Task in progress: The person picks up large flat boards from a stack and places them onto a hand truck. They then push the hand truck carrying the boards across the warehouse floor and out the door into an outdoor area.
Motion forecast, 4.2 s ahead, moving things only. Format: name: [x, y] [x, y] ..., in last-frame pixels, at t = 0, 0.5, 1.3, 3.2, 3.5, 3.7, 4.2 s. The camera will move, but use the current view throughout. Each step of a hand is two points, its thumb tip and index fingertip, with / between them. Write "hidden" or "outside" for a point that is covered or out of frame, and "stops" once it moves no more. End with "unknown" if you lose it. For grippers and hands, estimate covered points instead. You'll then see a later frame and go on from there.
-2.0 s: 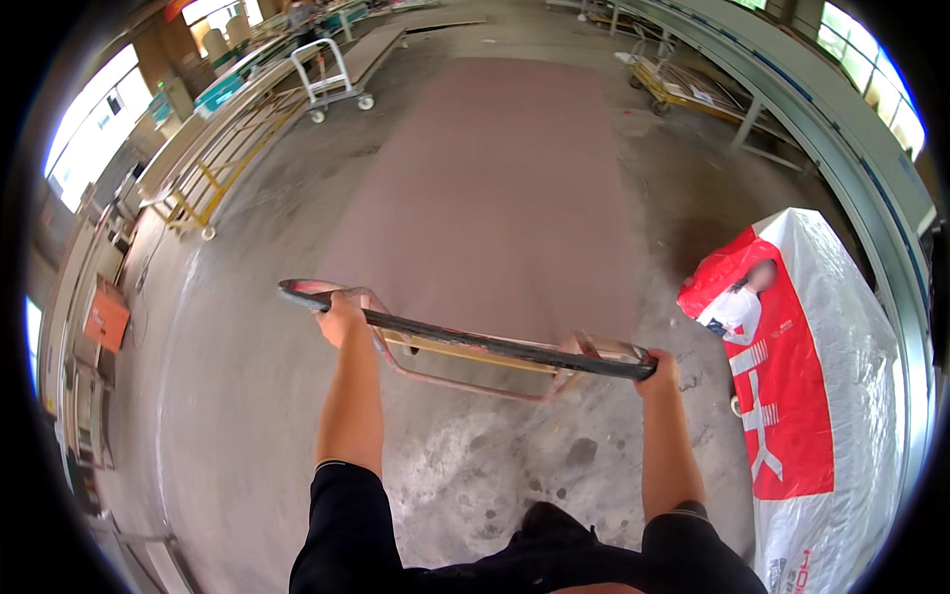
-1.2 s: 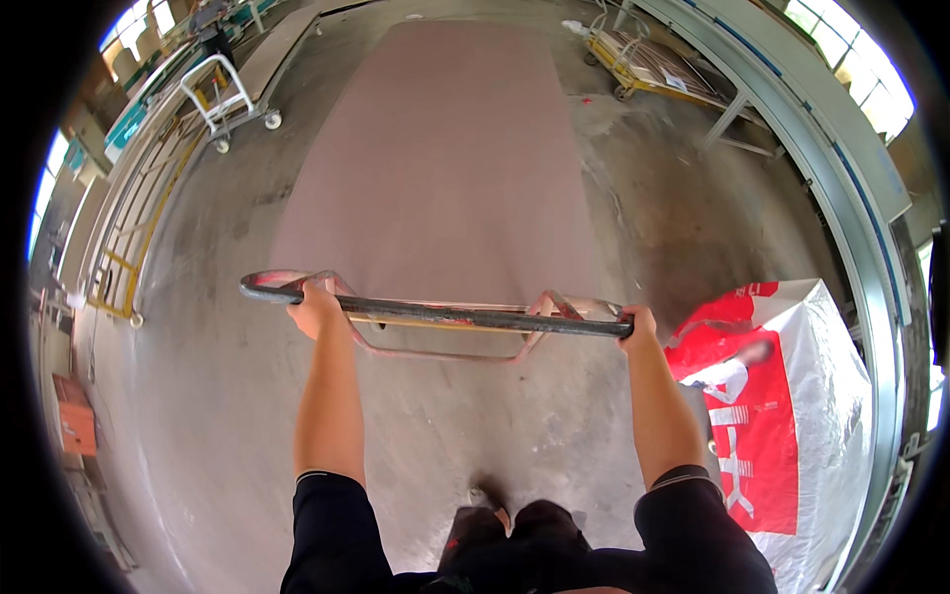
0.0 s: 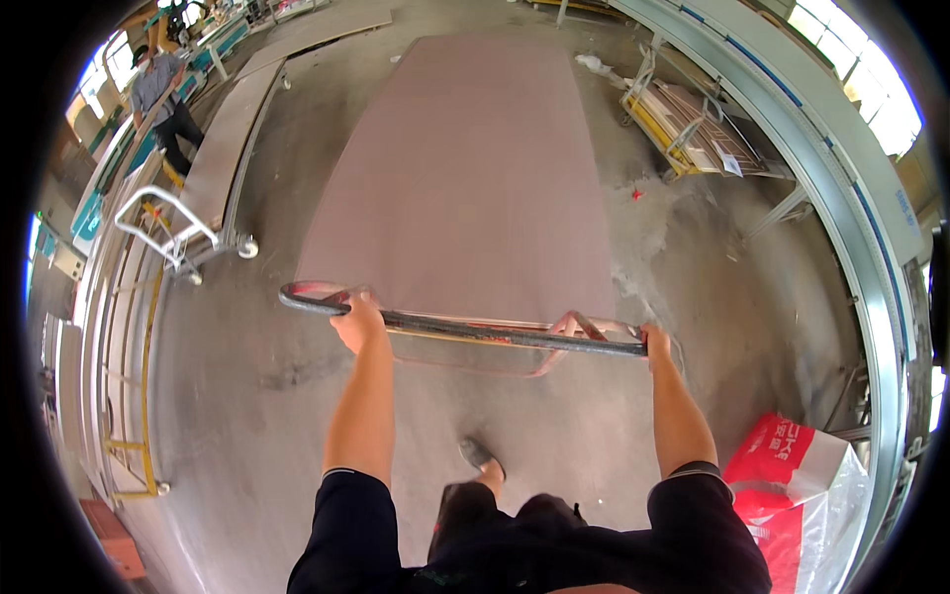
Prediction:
flatbed hand truck with metal handle: [475, 336] [396, 208] [332, 112] [347, 32] [353, 27] [355, 12] [369, 2]
large flat brown boards: [475, 171] [422, 92] [381, 44] [392, 2] [398, 0] outside outside
left hand: [358, 295]/[345, 314] [313, 173]/[307, 191] [297, 94]/[293, 104] [340, 15]/[336, 21] [347, 9]/[344, 15] [355, 1]/[354, 5] outside
right hand: [641, 327]/[642, 340] [562, 232]/[558, 244] [432, 133]/[427, 139] [353, 49]/[350, 54] [349, 44]/[348, 48] [348, 25]/[349, 27] [353, 10]/[354, 11]

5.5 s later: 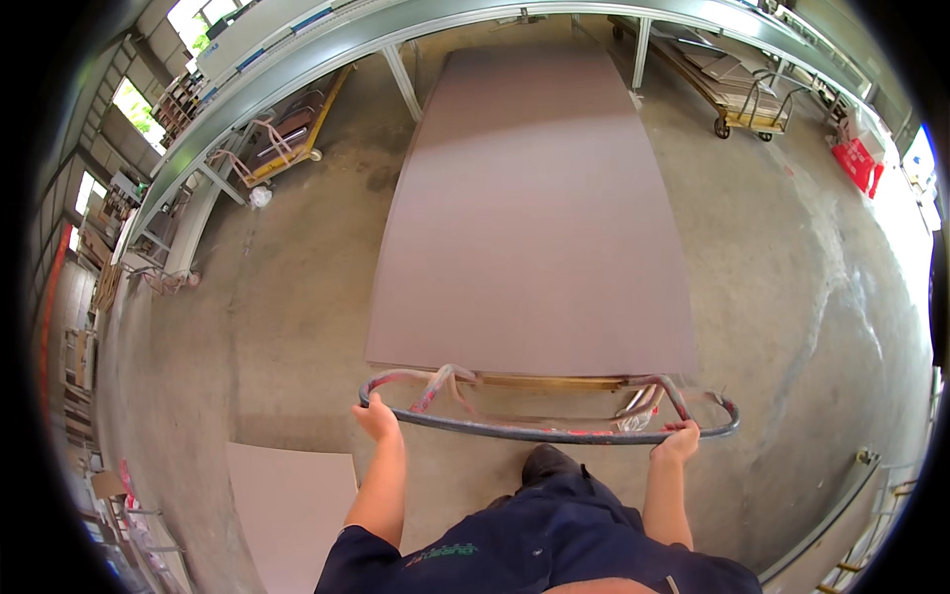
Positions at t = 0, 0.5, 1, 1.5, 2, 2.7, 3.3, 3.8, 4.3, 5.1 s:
flatbed hand truck with metal handle: [546, 408] [586, 322] [606, 251] [621, 186] [626, 147] [617, 102] [594, 80] [574, 65] [565, 54] [548, 51]
large flat brown boards: [527, 208] [556, 153] [566, 117] [577, 88] [579, 76] [573, 58] [558, 55] [549, 48] [546, 50] [536, 50]
left hand: [373, 395]/[365, 401] [415, 308]/[400, 323] [465, 229]/[449, 248] [489, 162]/[474, 180] [512, 123]/[501, 138] [518, 82]/[511, 92] [503, 61]/[499, 70] [495, 45]/[487, 53] [482, 39]/[475, 48] [481, 25]/[477, 34]
right hand: [686, 422]/[681, 423] [712, 312]/[709, 317] [719, 234]/[716, 235] [703, 170]/[697, 174] [701, 130]/[698, 136] [674, 92]/[671, 98] [650, 59]/[647, 64] [626, 44]/[623, 48] [610, 36]/[607, 40] [600, 24]/[598, 30]

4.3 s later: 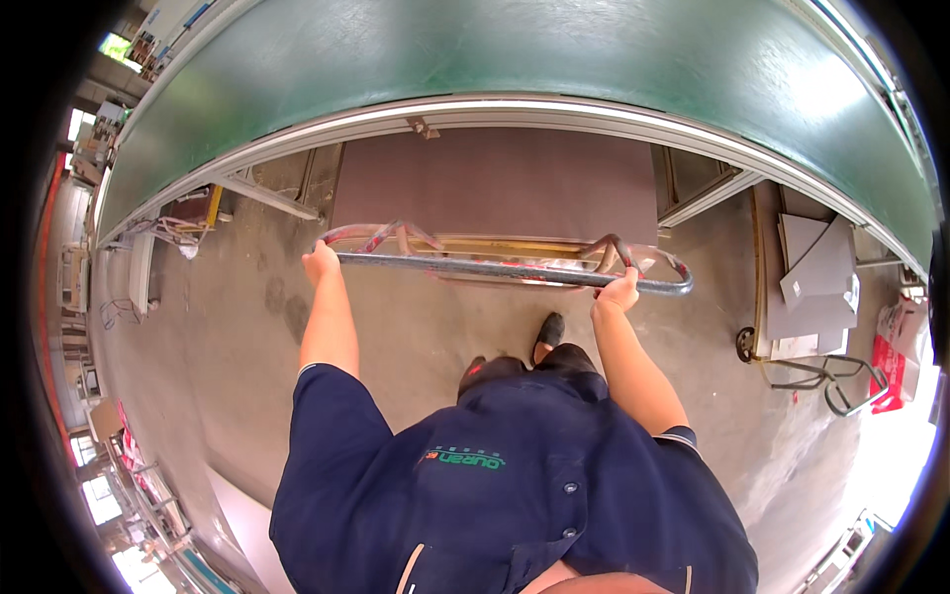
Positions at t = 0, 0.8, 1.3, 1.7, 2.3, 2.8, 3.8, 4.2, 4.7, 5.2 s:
flatbed hand truck with metal handle: [505, 260] [496, 193] [503, 171] [511, 186] [511, 186] hidden hidden hidden hidden hidden
large flat brown boards: [497, 178] [483, 157] [507, 157] [507, 157] [507, 157] hidden hidden hidden hidden hidden
left hand: [318, 239]/[311, 254] [330, 160]/[325, 183] [334, 139]/[329, 166] [398, 218]/[402, 233] [613, 281]/[604, 280] [702, 387]/[698, 380] [746, 468]/[740, 462] [781, 518]/[781, 512] [780, 545]/[780, 539] [774, 562]/[775, 558]
right hand: [630, 266]/[614, 274] [640, 183]/[629, 191] [642, 194]/[620, 203] [599, 391]/[595, 395] [585, 450]/[581, 449] [563, 492]/[556, 487] [709, 576]/[705, 573] [716, 569]/[713, 568] [721, 578]/[720, 576] outside

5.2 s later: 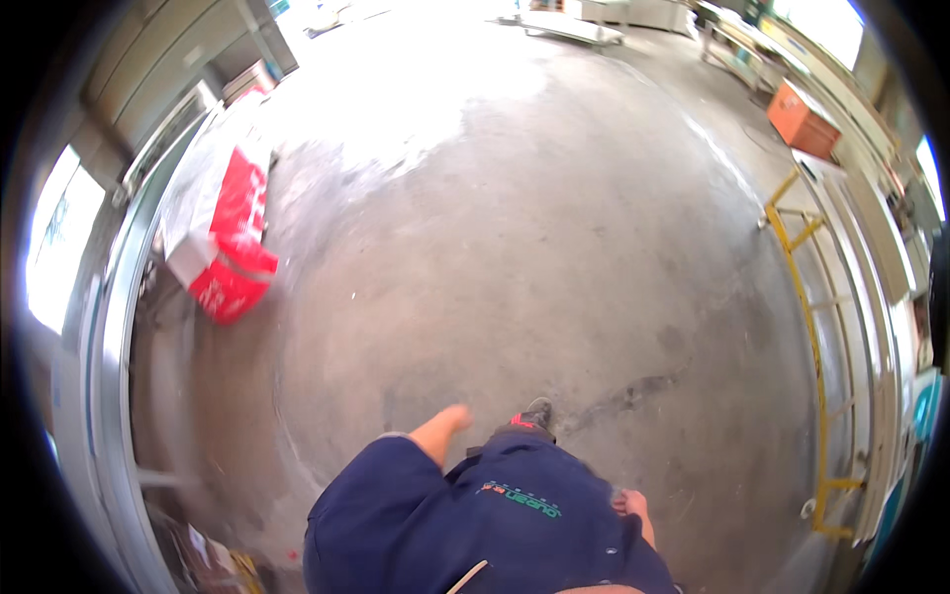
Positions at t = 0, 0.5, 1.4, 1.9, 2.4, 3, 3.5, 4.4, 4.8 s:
black smartphone: hidden [787, 154] [787, 154] [786, 182] [736, 108] [646, 47] hidden hidden hidden
left hand: [469, 418]/[461, 420] [619, 250]/[610, 248] [713, 101]/[710, 105] [656, 170]/[655, 176] [636, 64]/[631, 67] [562, 75]/[561, 81] [527, 56]/[527, 59] [480, 42]/[483, 43] [417, 11]/[416, 14]
right hand: [619, 494]/[616, 494] [691, 374]/[685, 378] [779, 168]/[772, 177] [775, 196]/[779, 197] [737, 118]/[736, 121] [651, 53]/[649, 57] [590, 30]/[588, 34] [502, 13]/[501, 15] [470, 9]/[469, 10]

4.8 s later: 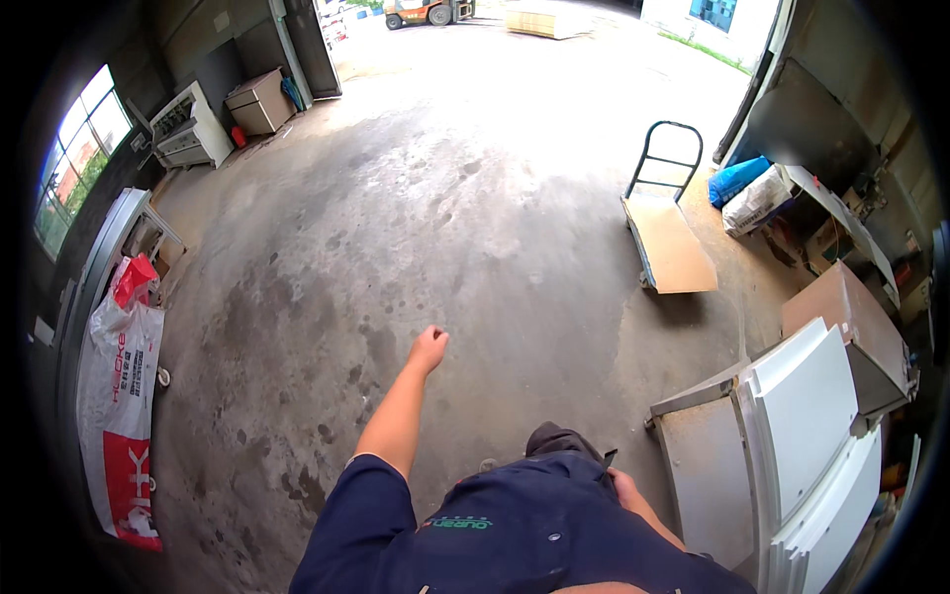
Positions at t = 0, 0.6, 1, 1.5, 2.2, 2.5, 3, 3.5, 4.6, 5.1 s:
left hand: [439, 341]/[435, 340] [429, 363]/[422, 373] [455, 188]/[451, 194] [487, 110]/[483, 114] [484, 81]/[481, 85] [503, 36]/[504, 38] [466, 87]/[465, 90] [479, 44]/[477, 47] [472, 49]/[472, 51] [474, 34]/[474, 36]
right hand: [604, 468]/[594, 472] [575, 274]/[576, 278] [568, 183]/[568, 187] [557, 149]/[557, 153] [549, 88]/[549, 91] [547, 97]/[547, 100] [532, 57]/[532, 59] [525, 56]/[525, 58] [517, 46]/[517, 48] [514, 44]/[514, 46]

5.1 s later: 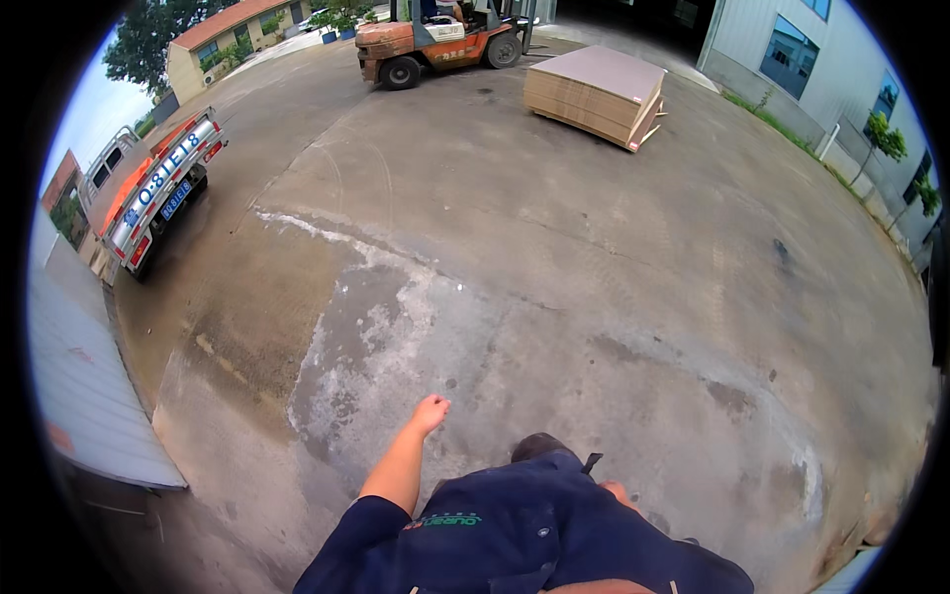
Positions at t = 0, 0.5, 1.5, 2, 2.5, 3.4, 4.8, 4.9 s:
left hand: [445, 404]/[444, 407] [407, 408]/[407, 415] [390, 203]/[390, 209] [377, 176]/[376, 181] [387, 100]/[388, 102] [387, 85]/[387, 87] [435, 52]/[436, 54] [442, 51]/[442, 52]
right hand: [597, 488]/[594, 488] [552, 322]/[551, 327] [485, 195]/[486, 199] [464, 148]/[464, 151] [432, 139]/[433, 144] [423, 95]/[423, 98] [447, 71]/[446, 73] [448, 71]/[448, 74]

